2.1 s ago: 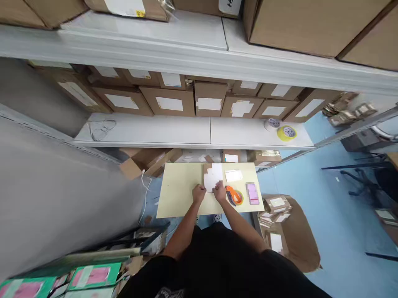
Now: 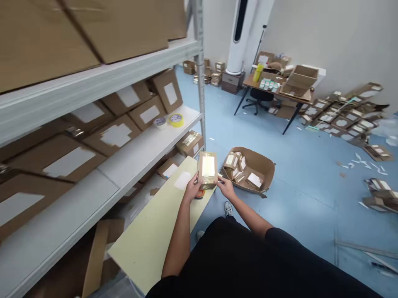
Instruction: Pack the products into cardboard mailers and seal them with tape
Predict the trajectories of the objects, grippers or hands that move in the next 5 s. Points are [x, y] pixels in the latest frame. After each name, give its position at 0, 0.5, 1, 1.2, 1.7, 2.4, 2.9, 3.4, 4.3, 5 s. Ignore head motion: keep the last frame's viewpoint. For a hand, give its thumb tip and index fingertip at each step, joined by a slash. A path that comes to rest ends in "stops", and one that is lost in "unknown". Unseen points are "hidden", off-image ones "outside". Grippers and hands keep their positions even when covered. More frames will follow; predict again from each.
sealed cardboard parcel: [208, 169] [259, 161] [256, 171] stops
orange tape dispenser: [200, 194] [200, 194] [200, 194] [200, 194] [200, 194] [200, 194] [198, 192] [195, 192] [151, 211] [148, 211]
left hand: [203, 179]/[199, 171] [252, 156]/[253, 154] [261, 138]/[261, 133] [255, 140]/[254, 135] [209, 158]/[208, 152] [181, 197]/[178, 193] [191, 213]/[189, 211] [184, 215]/[184, 212] [137, 232]/[145, 225] [125, 227]/[133, 223]
right hand: [215, 182]/[214, 176] [262, 169]/[261, 167] unknown

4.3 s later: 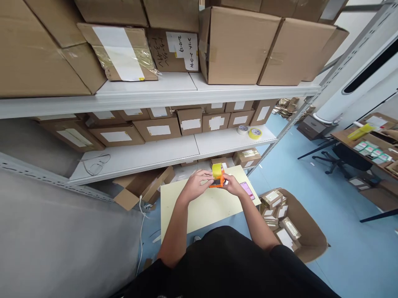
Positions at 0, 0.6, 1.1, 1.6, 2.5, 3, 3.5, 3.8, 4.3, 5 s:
orange tape dispenser: [218, 176] [213, 176] [222, 165] [227, 164] [224, 141] [227, 141] stops
left hand: [213, 180]/[216, 181] [206, 173]/[208, 174] [221, 162]/[223, 162] [230, 157]/[230, 152] [229, 167]/[225, 155] [219, 173]/[215, 168] [189, 205]/[180, 201] [157, 254]/[144, 251] outside outside
right hand: [217, 185]/[218, 184] [210, 186]/[213, 177] [222, 174]/[223, 167] [232, 167]/[230, 162] [229, 144]/[229, 137] [225, 144]/[223, 138] [201, 182]/[194, 179] [172, 232]/[165, 230] outside outside

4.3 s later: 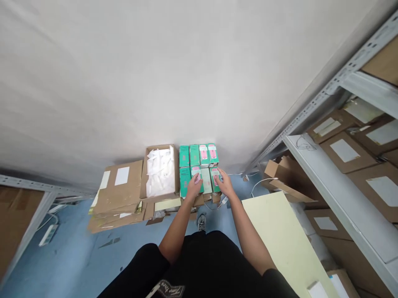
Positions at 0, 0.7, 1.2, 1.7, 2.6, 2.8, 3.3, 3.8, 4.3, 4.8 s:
green and pink product box: [197, 176] [199, 179] [198, 180] [209, 181] [317, 250] [312, 254] [289, 243] [297, 240] [298, 241] [291, 233]
left hand: [203, 178]/[200, 173] [199, 184]/[199, 183] [196, 190]/[196, 180] [209, 190]/[206, 179] [307, 255]/[308, 239] [303, 255]/[305, 244] [281, 247]/[284, 242] [291, 237]/[291, 233] [296, 238]/[301, 236] [291, 232]/[292, 225]
right hand: [215, 177]/[215, 168] [197, 182]/[198, 177] [198, 186]/[198, 179] [211, 189]/[212, 177] [314, 266]/[319, 251] [309, 266]/[313, 255] [286, 249]/[286, 248] [300, 243]/[306, 240] [302, 248]/[309, 242] [306, 238]/[305, 241]

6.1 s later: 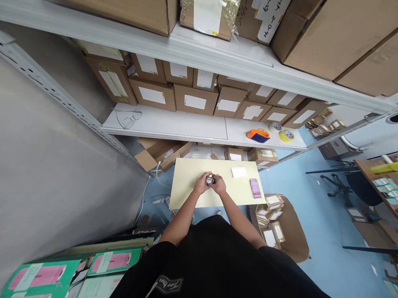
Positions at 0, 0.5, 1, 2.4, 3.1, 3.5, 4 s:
white bottle: [210, 180] [217, 176] [224, 171] [220, 169] [216, 169] stops
left hand: [209, 186]/[209, 175] [212, 187]/[212, 173] [212, 189]/[208, 171] [225, 165]/[217, 151] [222, 164]/[211, 148] [220, 162]/[206, 148] [220, 164]/[213, 149]
right hand: [210, 185]/[212, 178] [215, 178]/[220, 173] [230, 162]/[235, 160] [218, 182]/[228, 160] [215, 182]/[228, 162] stops

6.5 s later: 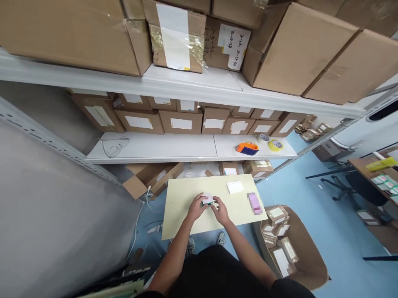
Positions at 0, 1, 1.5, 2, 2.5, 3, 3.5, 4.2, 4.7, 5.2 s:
orange tape dispenser: [247, 148] [247, 148] [247, 148] [247, 148] [243, 146] [229, 156] [227, 193] [241, 206] [247, 208] [247, 208]
green and pink product box: [207, 201] [180, 188] stops
left hand: [205, 205]/[208, 198] [179, 187]/[175, 182] [187, 190]/[183, 183] [224, 177]/[220, 170] [225, 184]/[222, 179] [204, 184]/[199, 175] [189, 199]/[187, 189] [206, 228]/[200, 218] [211, 240]/[204, 230] outside
right hand: [212, 206]/[212, 198] [181, 187]/[181, 185] [205, 196]/[206, 189] [247, 165]/[248, 156] [245, 152]/[244, 148] [231, 165]/[231, 162] [227, 201]/[231, 200] [243, 209]/[244, 207] [243, 211]/[238, 203] outside

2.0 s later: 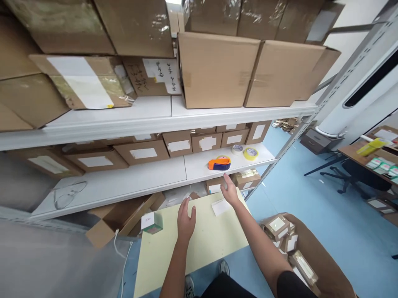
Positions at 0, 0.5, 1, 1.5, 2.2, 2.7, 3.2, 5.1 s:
orange tape dispenser: [220, 163] [218, 163] [197, 180] [205, 223] [231, 230] [238, 232] stops
left hand: [193, 206]/[190, 198] [195, 215]/[193, 208] [164, 224]/[160, 212] [153, 244]/[152, 230] [176, 279]/[171, 265] outside/[171, 284] unknown
right hand: [222, 185]/[221, 174] [221, 169]/[219, 165] [199, 191]/[199, 187] [204, 234]/[208, 232] [232, 235]/[233, 233] [228, 240]/[222, 231] outside unknown

